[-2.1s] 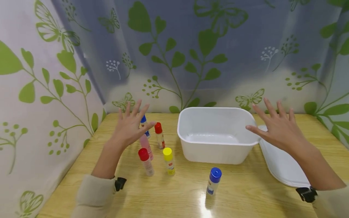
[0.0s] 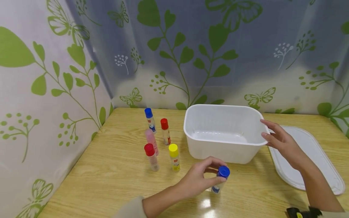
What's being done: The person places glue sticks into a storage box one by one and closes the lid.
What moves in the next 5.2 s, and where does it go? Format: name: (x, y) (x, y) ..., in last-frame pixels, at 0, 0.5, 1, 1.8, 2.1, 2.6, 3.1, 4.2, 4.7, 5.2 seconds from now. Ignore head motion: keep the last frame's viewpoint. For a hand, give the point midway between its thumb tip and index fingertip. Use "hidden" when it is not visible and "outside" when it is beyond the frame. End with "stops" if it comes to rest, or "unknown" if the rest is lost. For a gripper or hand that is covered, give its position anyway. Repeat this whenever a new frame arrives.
large blue-capped glue stick: (220, 179) (228, 167) (236, 145) (253, 116) (252, 116) (247, 123) (246, 130) (247, 139) stops
left hand: (223, 169) (231, 154) (240, 129) (257, 98) (255, 99) (250, 107) (249, 119) (248, 136) (249, 135) (249, 120)

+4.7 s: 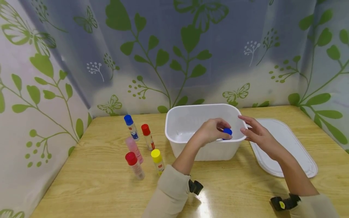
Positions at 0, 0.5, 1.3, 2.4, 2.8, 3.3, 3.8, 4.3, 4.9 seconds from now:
yellow glue stick: (158, 162) (158, 162) (158, 162) (160, 163) (165, 154) (175, 140) (193, 121) (205, 112) (208, 126)
left hand: (228, 131) (226, 117) (163, 137) (161, 150) (166, 141) (177, 124) (195, 104) (207, 96) (210, 113)

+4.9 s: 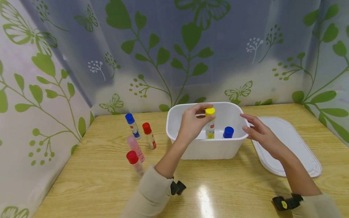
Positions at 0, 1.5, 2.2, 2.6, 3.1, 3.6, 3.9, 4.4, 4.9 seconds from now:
yellow glue stick: (210, 124) (215, 134) stops
frosted glue stick with crimson cap: (136, 165) (136, 165) (136, 165) (136, 165) (136, 165) (138, 164) (138, 164) (146, 157) (161, 139)
left hand: (212, 111) (218, 131) (212, 120) (177, 124) (135, 144) (137, 152) (137, 153) (146, 145) (160, 126)

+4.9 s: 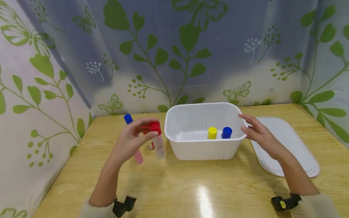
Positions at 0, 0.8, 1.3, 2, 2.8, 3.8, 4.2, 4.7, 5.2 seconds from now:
frosted glue stick with crimson cap: (158, 140) (181, 112) (193, 121) (197, 131) (198, 134) stops
pink glue stick: (137, 156) (137, 156) (137, 156) (137, 156) (137, 156) (137, 156) (137, 156) (135, 149) (133, 147)
left hand: (158, 127) (180, 98) (194, 109) (199, 125) (200, 132) (153, 117) (134, 135) (133, 139) (133, 136)

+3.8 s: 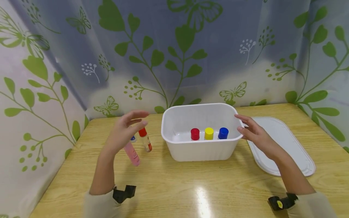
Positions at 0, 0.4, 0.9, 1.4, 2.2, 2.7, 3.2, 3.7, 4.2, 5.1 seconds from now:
pink glue stick: (132, 153) (132, 153) (131, 152) (130, 149) (134, 129) (149, 113) (169, 112) (176, 124) (179, 130) (180, 135)
left hand: (150, 118) (130, 136) (129, 141) (129, 137) (132, 114) (148, 97) (168, 98) (176, 111) (179, 122) (181, 131)

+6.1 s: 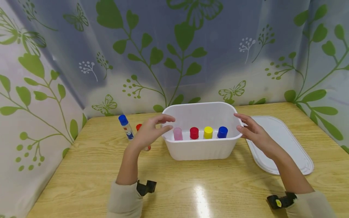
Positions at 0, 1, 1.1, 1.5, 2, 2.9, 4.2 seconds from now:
clear labeled glue stick with red cap: (142, 132) (143, 138) (144, 138) (144, 137) (144, 125) (162, 94) (196, 119)
left hand: (174, 123) (143, 127) (144, 127) (145, 126) (144, 112) (162, 78) (196, 109)

